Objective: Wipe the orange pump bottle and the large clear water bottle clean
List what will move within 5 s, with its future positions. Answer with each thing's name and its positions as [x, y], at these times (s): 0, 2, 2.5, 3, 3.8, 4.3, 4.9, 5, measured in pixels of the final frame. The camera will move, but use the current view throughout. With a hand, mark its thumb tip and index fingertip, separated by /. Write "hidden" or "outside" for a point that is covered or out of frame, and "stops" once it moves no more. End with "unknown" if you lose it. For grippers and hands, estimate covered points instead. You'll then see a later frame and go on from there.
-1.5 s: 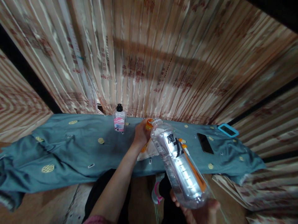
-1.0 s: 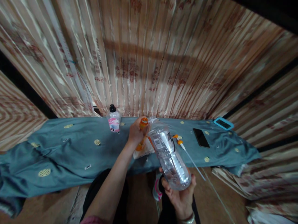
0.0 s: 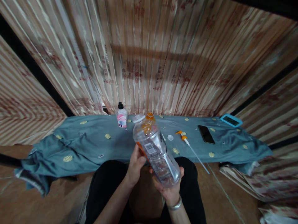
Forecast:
large clear water bottle: [156, 152] hidden [118, 132] stops
orange pump head with tube: [184, 138] [184, 138] [184, 138] [184, 138] [184, 138] [183, 135] [199, 124] [208, 118]
right hand: [182, 166]/[160, 161] [162, 159]/[159, 157] [171, 151]/[171, 148] [172, 141]/[176, 135] [171, 136]/[174, 132] [182, 139]/[185, 138] [196, 128]/[201, 121] [202, 124]/[211, 115]

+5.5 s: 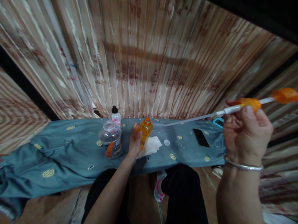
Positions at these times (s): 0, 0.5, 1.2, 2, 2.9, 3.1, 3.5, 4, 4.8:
orange pump head with tube: [250, 105] [190, 92] [152, 115] stops
left hand: [140, 130]/[139, 124] [149, 136]/[143, 124] stops
right hand: [241, 105]/[242, 104] [184, 94]/[188, 92] [148, 122]/[148, 119] [146, 125]/[148, 121] [148, 122]/[148, 120] [147, 124]/[147, 120] [146, 126]/[148, 118] [145, 126]/[148, 119] [145, 125]/[146, 120]

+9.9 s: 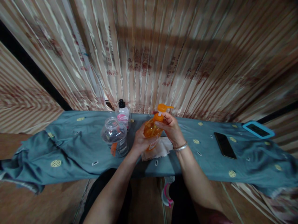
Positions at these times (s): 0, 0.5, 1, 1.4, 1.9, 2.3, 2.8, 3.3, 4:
white paper tissue: [158, 148] [158, 148] [158, 148] [158, 148] [158, 148] [158, 148] [158, 148] [176, 128] [175, 126]
right hand: [153, 123]/[158, 118] [153, 123]/[158, 118] [156, 129]/[160, 114] [174, 125]/[172, 116] [165, 130]/[166, 126] [162, 136]/[164, 134] [159, 139]/[163, 141] [177, 120]/[178, 123] [179, 120]/[176, 118]

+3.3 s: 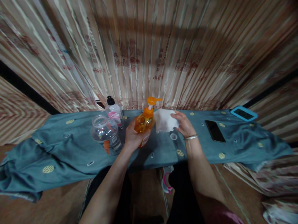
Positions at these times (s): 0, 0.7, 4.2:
white paper tissue: [166, 120] [160, 117] [153, 119]
right hand: [168, 113]/[169, 115] [167, 112]/[164, 111] [143, 120]/[152, 112]

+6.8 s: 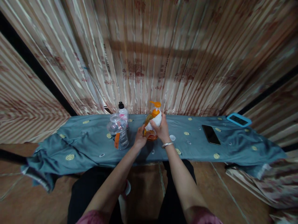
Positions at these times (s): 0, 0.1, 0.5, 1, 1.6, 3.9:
white paper tissue: hidden [155, 121] [156, 121] [157, 123] [155, 121] [152, 131]

